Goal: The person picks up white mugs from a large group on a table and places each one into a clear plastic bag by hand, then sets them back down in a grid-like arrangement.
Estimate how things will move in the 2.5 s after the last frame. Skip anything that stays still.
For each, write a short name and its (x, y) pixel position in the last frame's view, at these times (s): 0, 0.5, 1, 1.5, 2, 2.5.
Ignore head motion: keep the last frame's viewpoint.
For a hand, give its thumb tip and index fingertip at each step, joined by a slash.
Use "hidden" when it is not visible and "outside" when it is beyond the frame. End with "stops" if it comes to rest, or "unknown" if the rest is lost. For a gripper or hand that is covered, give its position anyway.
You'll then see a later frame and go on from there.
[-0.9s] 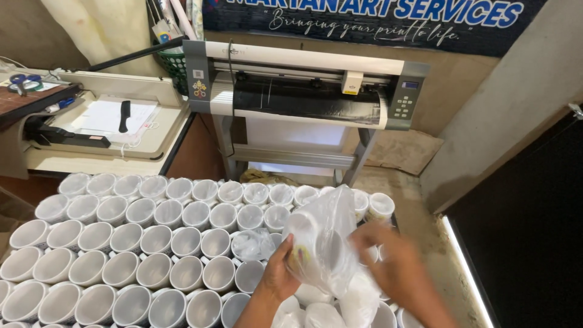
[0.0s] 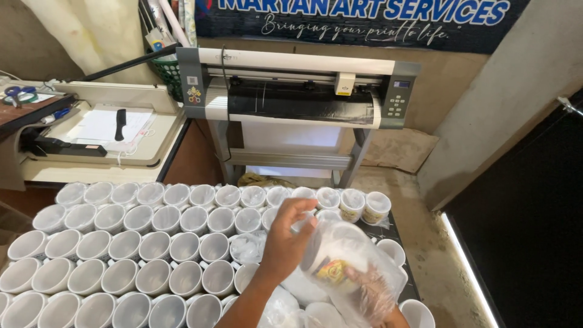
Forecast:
white mug with yellow print: (339, 259) (332, 241) (349, 229) (356, 224) (346, 235) (314, 241)
clear plastic bag: (351, 269) (345, 256) (356, 244) (363, 236) (358, 256) (328, 233)
left hand: (315, 221)/(315, 203) (365, 261)/(366, 258) (346, 297)/(329, 259) (355, 301)/(360, 295) (336, 235)/(332, 207) (291, 224)/(316, 221)
right hand: (340, 267)/(338, 256) (342, 252)/(339, 241) (340, 260)/(347, 247) (368, 235)/(355, 228) (348, 253)/(356, 231) (374, 229)/(368, 212)

